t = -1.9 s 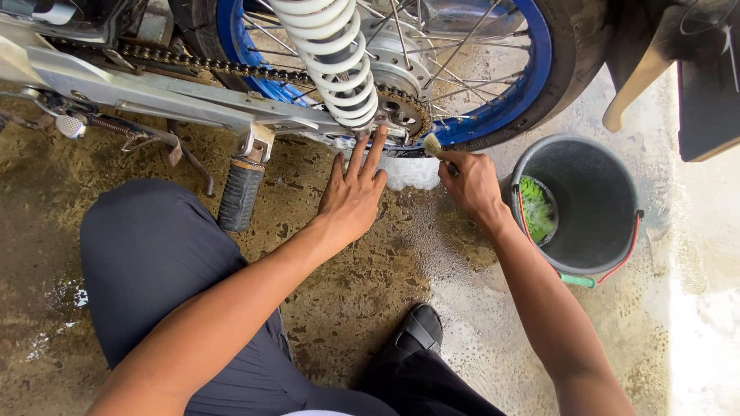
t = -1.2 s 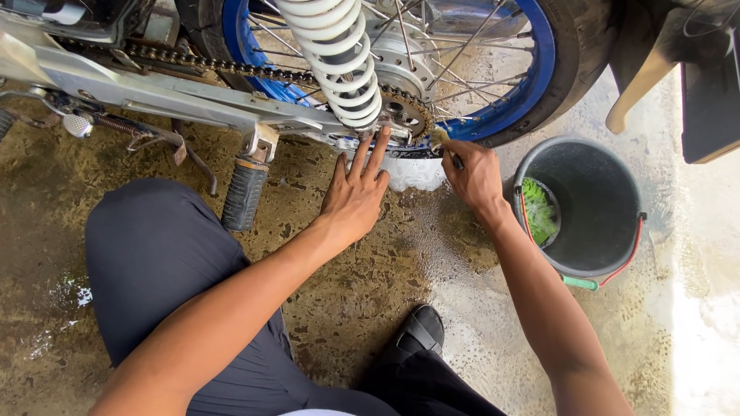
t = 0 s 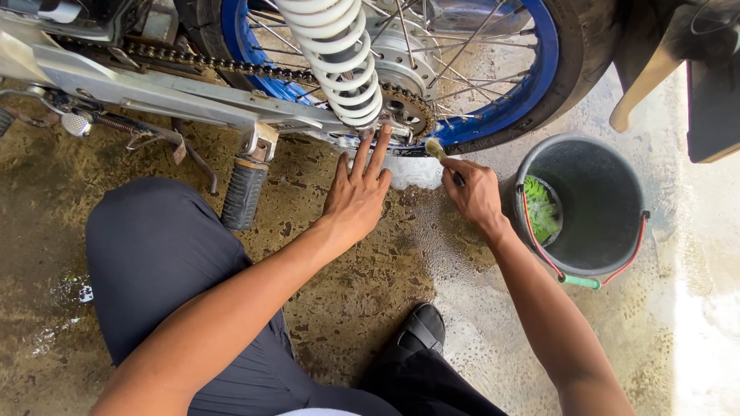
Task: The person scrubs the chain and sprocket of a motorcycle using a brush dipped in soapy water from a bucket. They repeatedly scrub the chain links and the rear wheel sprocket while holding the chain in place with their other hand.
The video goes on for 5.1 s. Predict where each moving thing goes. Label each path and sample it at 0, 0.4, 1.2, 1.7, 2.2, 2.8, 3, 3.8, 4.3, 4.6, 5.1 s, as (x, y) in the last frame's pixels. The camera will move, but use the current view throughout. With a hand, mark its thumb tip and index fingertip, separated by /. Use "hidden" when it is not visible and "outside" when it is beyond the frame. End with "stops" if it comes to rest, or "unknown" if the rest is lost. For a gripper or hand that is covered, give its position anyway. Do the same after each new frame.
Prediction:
small paintbrush with black handle: (445, 162) (447, 151) (438, 153) (437, 153) (437, 153) (438, 160) (432, 161) (424, 154) (425, 150) (426, 153) (436, 150)
right hand: (450, 164)/(442, 158) (450, 158)/(442, 155) (443, 160)/(433, 155) (439, 155)/(427, 147) (436, 155)/(425, 151) (439, 168)/(430, 159) (434, 167)/(427, 159) (425, 155)/(415, 151) (420, 149)/(412, 143) (427, 154)/(417, 147) (436, 156)/(426, 147)

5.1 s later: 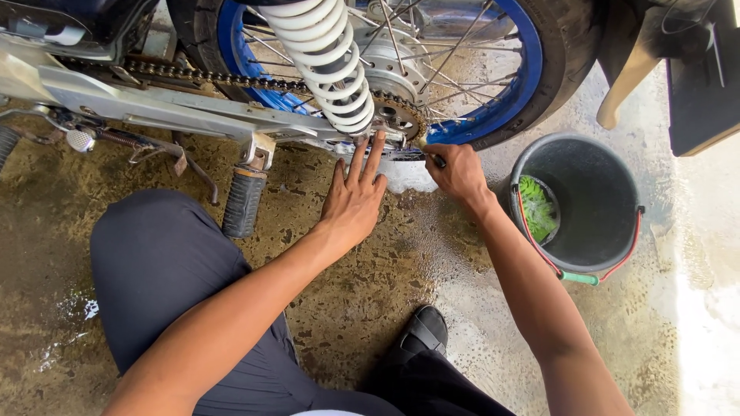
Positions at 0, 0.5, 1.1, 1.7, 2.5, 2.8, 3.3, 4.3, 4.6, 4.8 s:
small paintbrush with black handle: (430, 154) (441, 154) (444, 162) (444, 148) (464, 154) (462, 146) (448, 159) (454, 153) (463, 150) (461, 146)
left hand: (363, 194)/(380, 179) (362, 194)/(379, 179) (364, 191)/(377, 178) (365, 192)/(375, 181) (390, 203)/(413, 165) (396, 201)/(419, 161) (376, 192)/(400, 149) (368, 192)/(407, 148) stops
right hand: (430, 160)/(421, 152) (443, 157)/(433, 153) (446, 168)/(437, 160) (446, 155)/(437, 150) (463, 163)/(459, 151) (461, 153)/(457, 145) (451, 168)/(446, 159) (456, 159)/(450, 151) (463, 161)/(455, 149) (464, 156)/(454, 147)

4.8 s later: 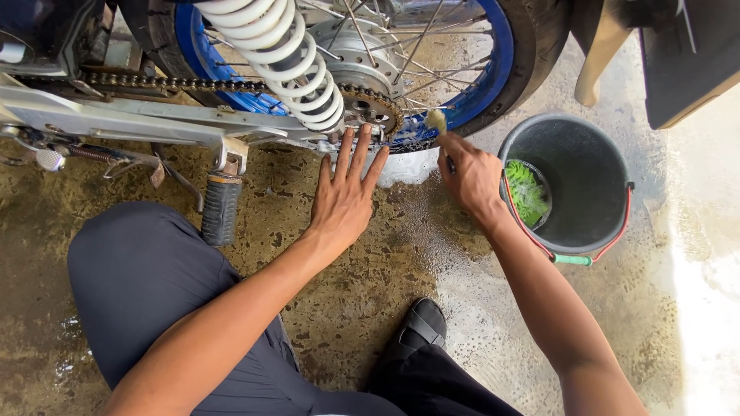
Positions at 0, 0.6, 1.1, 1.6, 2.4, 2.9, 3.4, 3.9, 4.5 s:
small paintbrush with black handle: (443, 138) (445, 135) (430, 141) (426, 146) (550, 212) (551, 217) (545, 177) (443, 149) (441, 147)
left hand: (352, 193)/(386, 146) (354, 193)/(385, 147) (352, 192)/(385, 146) (355, 193)/(390, 146) (493, 246)/(517, 222) (496, 246)/(516, 219) (451, 214)/(460, 175) (366, 194)/(375, 143) (356, 192)/(378, 141)
right hand: (446, 148)/(436, 138) (448, 142)/(439, 134) (432, 154)/(424, 144) (424, 156)/(420, 147) (545, 211)/(543, 207) (550, 218)/(546, 216) (549, 182)/(542, 172) (445, 161)/(438, 150) (444, 149)/(438, 143)

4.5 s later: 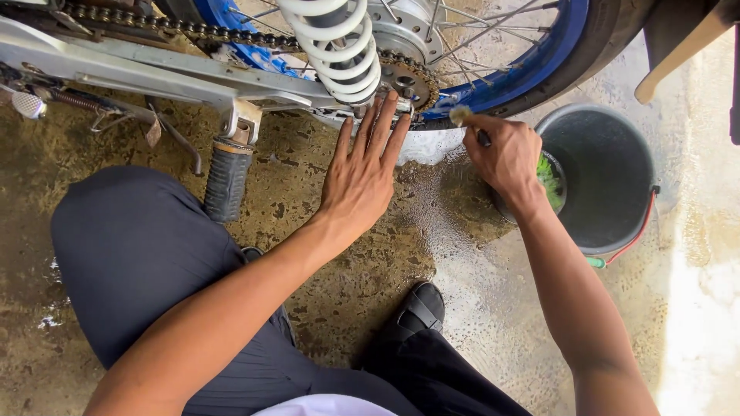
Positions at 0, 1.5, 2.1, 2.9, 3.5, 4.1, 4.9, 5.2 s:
small paintbrush with black handle: (472, 126) (467, 119) (468, 119) (461, 118) (458, 119) (448, 131) (447, 128) (452, 118)
left hand: (374, 168)/(406, 113) (366, 170)/(382, 155) stops
right hand: (475, 128)/(468, 120) (473, 119)/(462, 115) (469, 123)/(459, 115) (466, 121)/(454, 116) (458, 123)/(451, 118) (456, 127)/(448, 123) (453, 132)/(442, 126) (456, 122)/(444, 115)

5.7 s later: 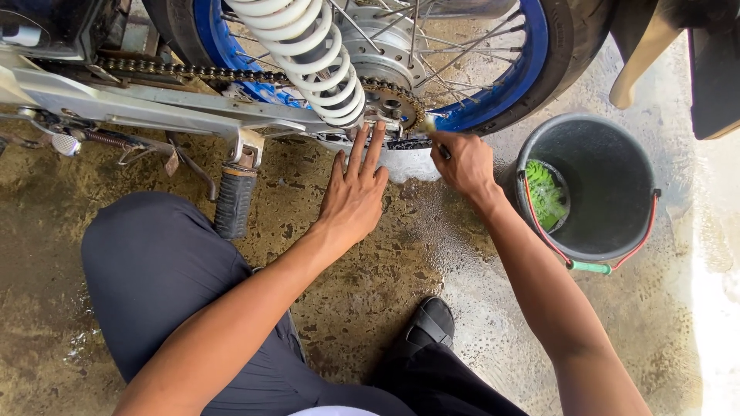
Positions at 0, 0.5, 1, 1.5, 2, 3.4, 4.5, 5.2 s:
small paintbrush with black handle: (436, 139) (429, 143) (426, 149) (415, 153) (420, 146) (427, 153) (434, 141) (439, 149)
right hand: (434, 142)/(427, 138) (427, 148)/(422, 143) (427, 150)/(420, 145) (412, 158)/(407, 153) (411, 145)/(406, 136) (427, 149)/(415, 147) (433, 147)/(425, 142) (443, 157)/(433, 151)

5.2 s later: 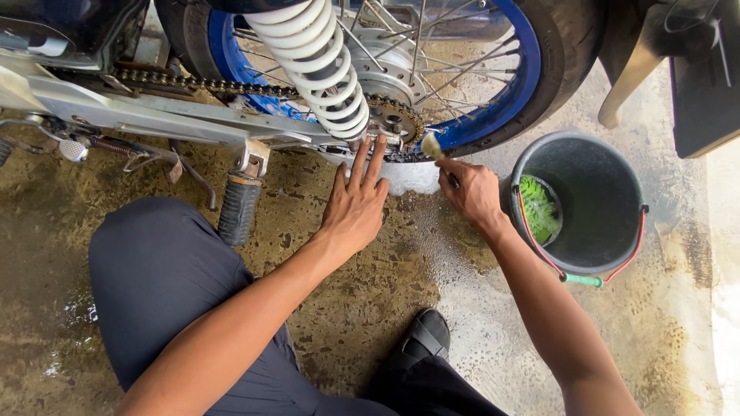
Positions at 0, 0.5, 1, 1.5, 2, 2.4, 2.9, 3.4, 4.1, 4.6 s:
small paintbrush with black handle: (442, 162) (443, 152) (448, 150) (439, 159) (438, 162) (446, 150) (449, 155) (459, 135) (440, 132) (444, 137)
right hand: (445, 170)/(436, 164) (442, 154)/(434, 149) (449, 155)/(441, 150) (442, 165)/(434, 161) (441, 166)/(432, 163) (448, 159)/(440, 149) (447, 159)/(444, 153) (446, 138)/(452, 130) (441, 134)/(439, 126) (437, 137)/(436, 131)

